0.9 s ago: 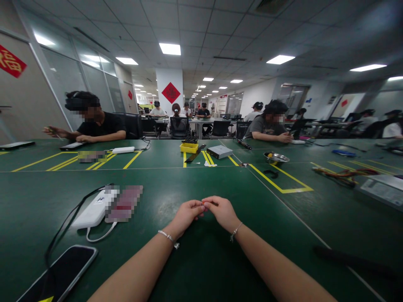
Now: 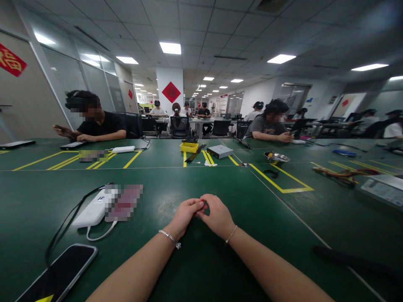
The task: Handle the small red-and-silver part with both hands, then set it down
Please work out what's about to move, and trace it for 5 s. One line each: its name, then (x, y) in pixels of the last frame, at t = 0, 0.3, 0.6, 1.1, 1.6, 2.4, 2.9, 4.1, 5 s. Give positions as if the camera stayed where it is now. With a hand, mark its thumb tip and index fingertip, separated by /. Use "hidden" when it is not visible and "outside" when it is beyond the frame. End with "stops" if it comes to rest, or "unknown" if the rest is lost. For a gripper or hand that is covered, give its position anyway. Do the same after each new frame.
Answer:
small red plastic piece: (205, 204) (205, 202) (205, 201) (205, 201) (204, 203) (205, 204) (209, 201) hidden (267, 196)
small silver-and-black metal piece: hidden hidden (205, 204) (204, 205) (204, 204) (205, 206) (208, 202) hidden (266, 196)
left hand: (204, 203)/(205, 205) (204, 204)/(207, 207) (203, 204)/(207, 208) (204, 205)/(207, 208) (206, 207)/(206, 211) (204, 206)/(206, 208) (205, 207)/(208, 206) (202, 213)/(205, 206) (202, 216)/(203, 206)
right hand: (200, 212)/(199, 201) (202, 208)/(201, 204) (204, 207)/(204, 202) (204, 208)/(203, 203) (205, 208)/(204, 206) (203, 211)/(201, 200) (210, 203)/(208, 198) (256, 193)/(262, 187) (227, 197)/(227, 192)

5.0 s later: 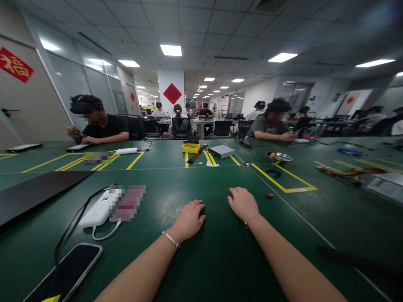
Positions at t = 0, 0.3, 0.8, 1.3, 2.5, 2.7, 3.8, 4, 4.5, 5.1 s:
small red plastic piece: (271, 196) (271, 196) (271, 196) (271, 196) (271, 196) (262, 197) (211, 199) (207, 203) (205, 204) (203, 202)
small silver-and-black metal piece: (268, 195) hidden hidden hidden (196, 198) (196, 198) (202, 204) (203, 204) hidden hidden
left hand: (204, 216)/(205, 206) (205, 217)/(206, 207) (205, 217)/(206, 207) (205, 217)/(206, 206) (198, 199)/(199, 197) (198, 200)/(199, 199) (203, 205)/(205, 205) stops
right hand: (229, 197)/(229, 192) (264, 192)/(273, 191) (265, 195)/(269, 195) (269, 195)/(266, 196) (228, 193)/(228, 184) (260, 192)/(264, 185) (212, 198)/(213, 196) (207, 200)/(208, 199) (206, 202)/(208, 200) (204, 201)/(202, 202)

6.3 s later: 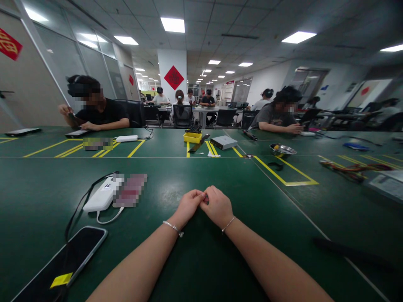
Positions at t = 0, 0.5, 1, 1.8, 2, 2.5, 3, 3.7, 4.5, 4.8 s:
small red plastic piece: hidden (206, 198) (207, 195) (267, 190) (266, 190) (263, 189) (263, 189) (263, 189) (263, 189) (248, 190)
small silver-and-black metal piece: hidden hidden hidden (267, 191) (266, 192) (262, 193) hidden hidden (202, 193) (199, 194)
left hand: (205, 195)/(206, 199) (205, 195)/(206, 201) (205, 194)/(207, 200) (202, 194)/(204, 195) (203, 196)/(204, 195) (205, 201)/(207, 195) (209, 208)/(212, 202) (209, 207)/(212, 201) (203, 195)/(204, 193) (203, 199)/(203, 191)
right hand: (204, 198)/(206, 199) (203, 199)/(206, 199) (206, 197)/(209, 196) (264, 191)/(269, 192) (261, 190)/(267, 186) (209, 205)/(205, 194) (263, 189)/(268, 187) (267, 192)/(264, 190) (230, 186)/(229, 177) (262, 191)/(260, 187)

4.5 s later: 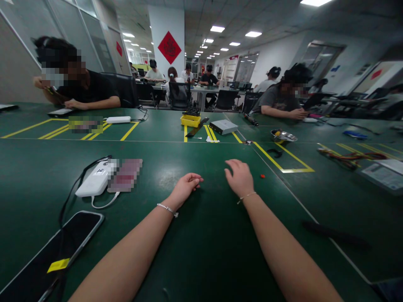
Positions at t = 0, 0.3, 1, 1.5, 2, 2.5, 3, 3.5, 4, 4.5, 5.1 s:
small red plastic piece: (263, 176) (247, 177) (209, 179) (208, 179) (202, 180) (201, 182) (202, 179) (202, 180) (246, 179) (277, 178) (276, 178)
small silver-and-black metal piece: (200, 180) (197, 180) (204, 180) (203, 183) (203, 183) (202, 183) (201, 182) (201, 184) hidden hidden (274, 179)
left hand: (200, 182)/(202, 179) (200, 185)/(200, 177) (203, 186)/(206, 178) (207, 190)/(205, 183) (205, 187)/(204, 182) (206, 189)/(204, 185) (205, 187)/(203, 183) (205, 186)/(204, 184) (202, 181)/(202, 177) (197, 182)/(199, 180) (200, 182)/(199, 173)
right hand: (229, 173)/(228, 163) (260, 178)/(257, 174) (210, 180)/(208, 176) (208, 183)/(208, 177) (204, 185)/(199, 179) (203, 187)/(198, 182) (204, 190)/(198, 178) (203, 187)/(200, 181) (232, 170)/(234, 167) (271, 178)/(277, 179) (206, 185)/(205, 172)

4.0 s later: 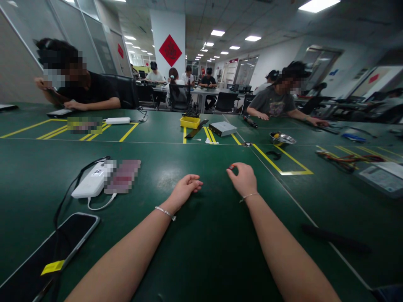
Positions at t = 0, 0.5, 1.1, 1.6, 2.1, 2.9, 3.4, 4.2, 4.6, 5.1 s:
small red plastic piece: (244, 181) (275, 180) (274, 180) (274, 180) (274, 180) (274, 180) (252, 176) (225, 172) (205, 180) (210, 176)
small silver-and-black metal piece: hidden hidden (272, 182) hidden hidden (201, 178) hidden hidden (201, 181) (200, 181)
right hand: (230, 172)/(232, 169) (270, 180)/(275, 181) (204, 186)/(203, 174) (268, 175)/(280, 175) (271, 180)/(271, 178) (204, 182)/(200, 176) (255, 173)/(260, 166) (228, 172)/(226, 170) (210, 183)/(208, 175) (211, 172)/(208, 178)

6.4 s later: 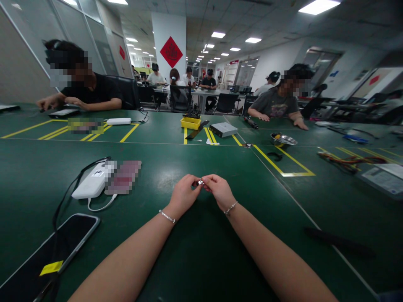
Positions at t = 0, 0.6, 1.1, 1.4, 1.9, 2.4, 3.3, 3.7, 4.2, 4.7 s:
small red plastic piece: (204, 180) (201, 181) (198, 182) (202, 182) (240, 181) (272, 181) stops
small silver-and-black metal piece: (200, 182) (196, 182) (195, 183) (198, 183) (237, 183) (271, 182) hidden hidden (222, 170) (202, 184)
left hand: (202, 185)/(203, 185) (197, 184)/(198, 185) (196, 184)/(196, 184) (200, 186)/(200, 182) (193, 187)/(190, 176) (194, 189)/(193, 175) (194, 188)/(197, 183) (194, 188)/(197, 184) (199, 188)/(202, 180) (201, 188)/(204, 188)
right hand: (203, 179)/(202, 180) (204, 178)/(198, 181) (202, 181)/(198, 189) (202, 180)/(200, 181) (271, 178)/(269, 177) (243, 172)/(243, 166) (266, 178)/(275, 175) (271, 179)/(269, 179) (225, 173)/(223, 172) (202, 187)/(199, 184)

